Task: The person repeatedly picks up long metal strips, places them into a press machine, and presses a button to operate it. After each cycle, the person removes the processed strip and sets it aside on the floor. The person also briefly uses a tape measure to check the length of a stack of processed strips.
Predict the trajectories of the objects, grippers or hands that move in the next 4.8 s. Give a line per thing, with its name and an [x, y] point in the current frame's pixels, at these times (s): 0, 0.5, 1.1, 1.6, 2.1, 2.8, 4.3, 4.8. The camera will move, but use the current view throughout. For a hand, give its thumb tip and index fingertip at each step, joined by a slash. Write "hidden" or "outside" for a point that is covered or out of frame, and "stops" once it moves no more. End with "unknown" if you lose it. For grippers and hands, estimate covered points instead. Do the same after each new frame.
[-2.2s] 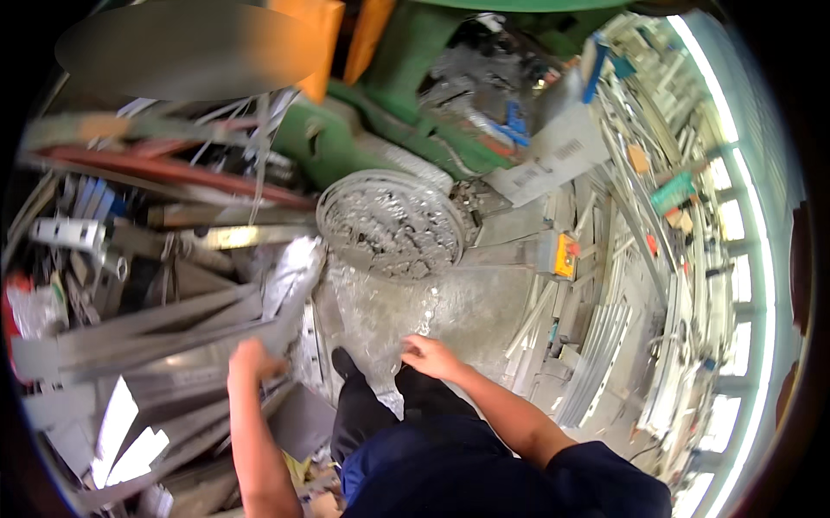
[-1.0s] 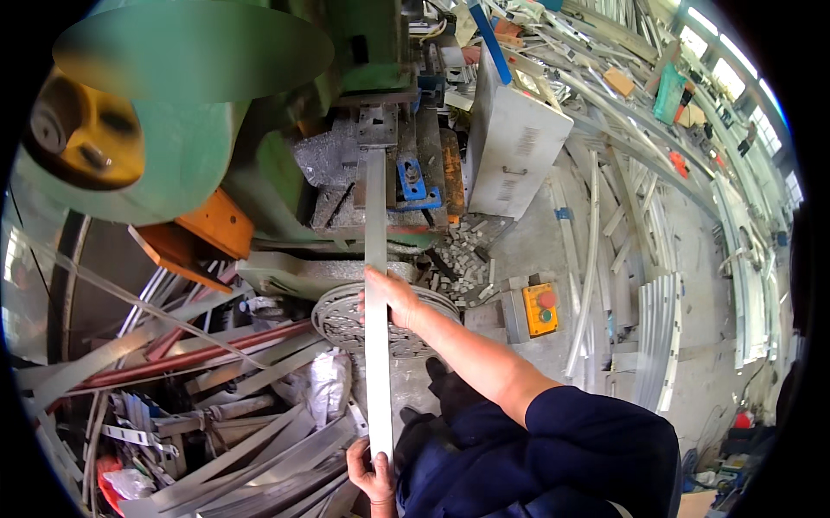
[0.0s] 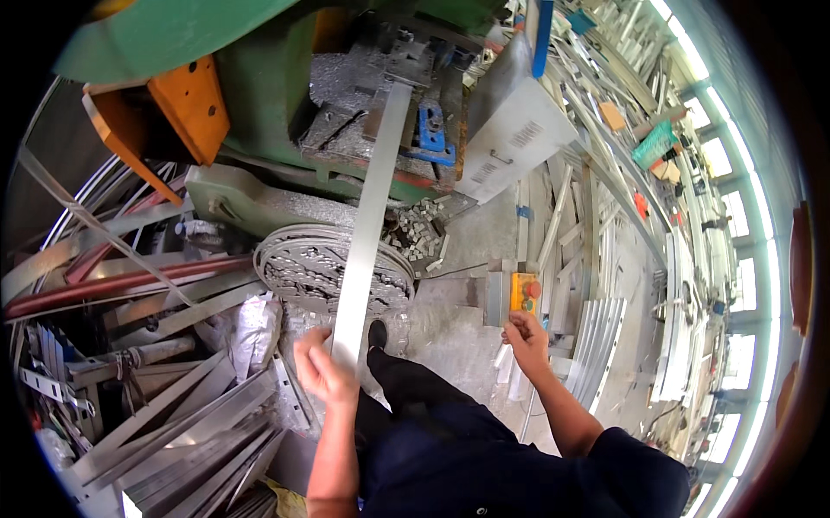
long silver metal strip: [368, 227] [378, 188] [414, 177] [558, 116] stops
left hand: [324, 344]/[335, 335] [327, 279]/[341, 278] [319, 264]/[329, 274] [292, 305]/[305, 307] [353, 424]/[337, 425] [400, 393]/[390, 391] [370, 398]/[360, 396] unknown
right hand: [508, 328]/[511, 317] [528, 318]/[539, 302] [508, 317]/[521, 301] [504, 314]/[525, 299] [501, 322]/[520, 305] [501, 322]/[517, 309] [504, 320]/[525, 304] [504, 320]/[525, 305]

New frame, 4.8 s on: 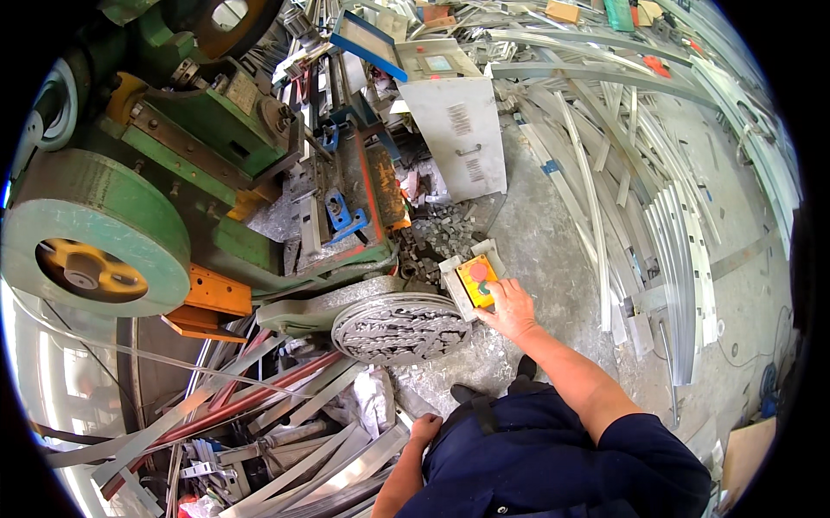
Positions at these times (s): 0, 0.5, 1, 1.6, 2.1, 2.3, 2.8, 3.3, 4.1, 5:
long silver metal strip: [309, 192] [309, 192] [309, 192] [309, 192] [300, 253] [301, 259] [287, 283] [269, 290] [261, 215] [320, 468]
right hand: [482, 311]/[491, 288] [482, 311]/[491, 287] [482, 311]/[491, 287] [481, 311]/[491, 287] [481, 311]/[491, 286] [483, 311]/[494, 287] [486, 309]/[496, 286] [392, 333]/[404, 302] [308, 289]/[319, 283] [381, 486]/[384, 454]

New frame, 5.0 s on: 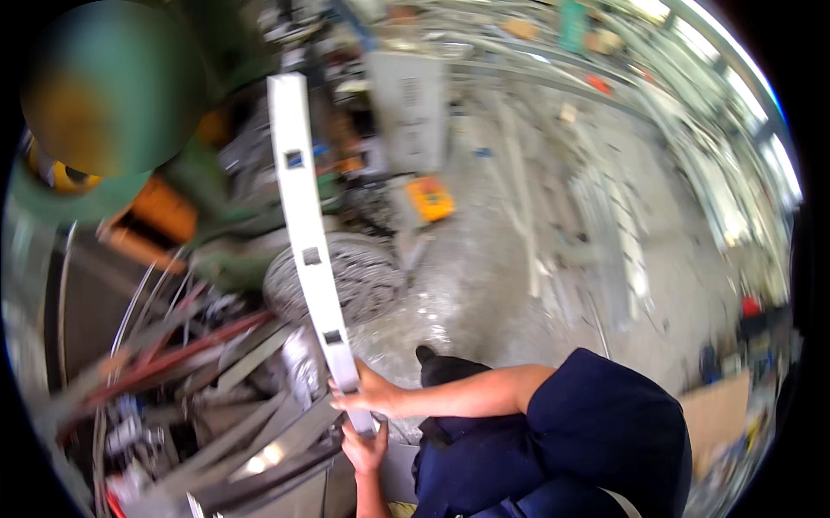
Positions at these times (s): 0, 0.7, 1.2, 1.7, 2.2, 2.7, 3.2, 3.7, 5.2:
long silver metal strip: [311, 256] [631, 227] [620, 229] [602, 235] [598, 228] [608, 226] [611, 217] [594, 242] [593, 232]
long silver metal strip: hidden [617, 233] [617, 233] [598, 230] [621, 216] [621, 224] [621, 228] [633, 239] [611, 228]
left hand: [387, 425]/[356, 421] [562, 300]/[552, 302] [599, 237]/[593, 254] [585, 237]/[593, 245] [575, 231]/[581, 240] [593, 240]/[585, 242] [599, 233]/[589, 233] [577, 255]/[566, 263] [579, 240]/[571, 248]
right hand: [338, 405]/[337, 370] [618, 269]/[628, 257] [609, 270]/[616, 260] [642, 251]/[646, 255] [609, 251]/[618, 239] [621, 258]/[626, 244] [620, 260]/[626, 249] [633, 268]/[640, 258] [613, 260]/[620, 249]

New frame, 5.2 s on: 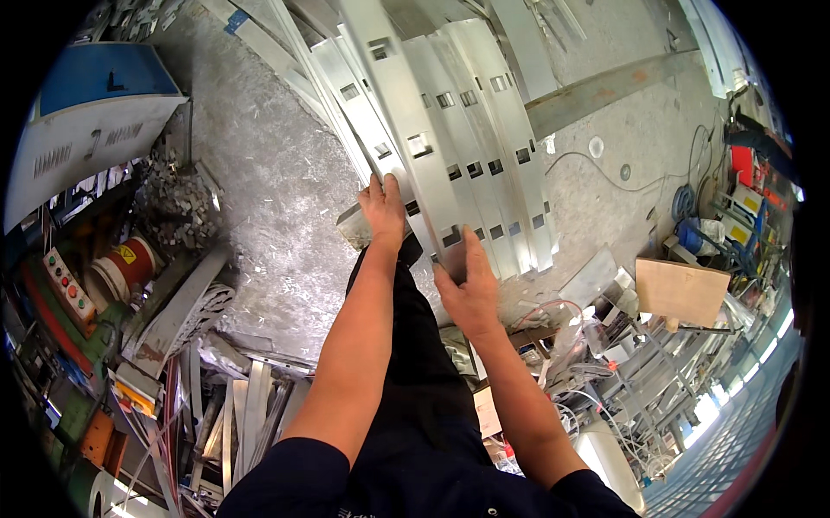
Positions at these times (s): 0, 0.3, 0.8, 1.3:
long silver metal strip: [434, 188] [429, 169] stops
right hand: [440, 269]/[467, 229] [430, 244]/[458, 205] [420, 246]/[445, 209] [437, 224]/[461, 199]

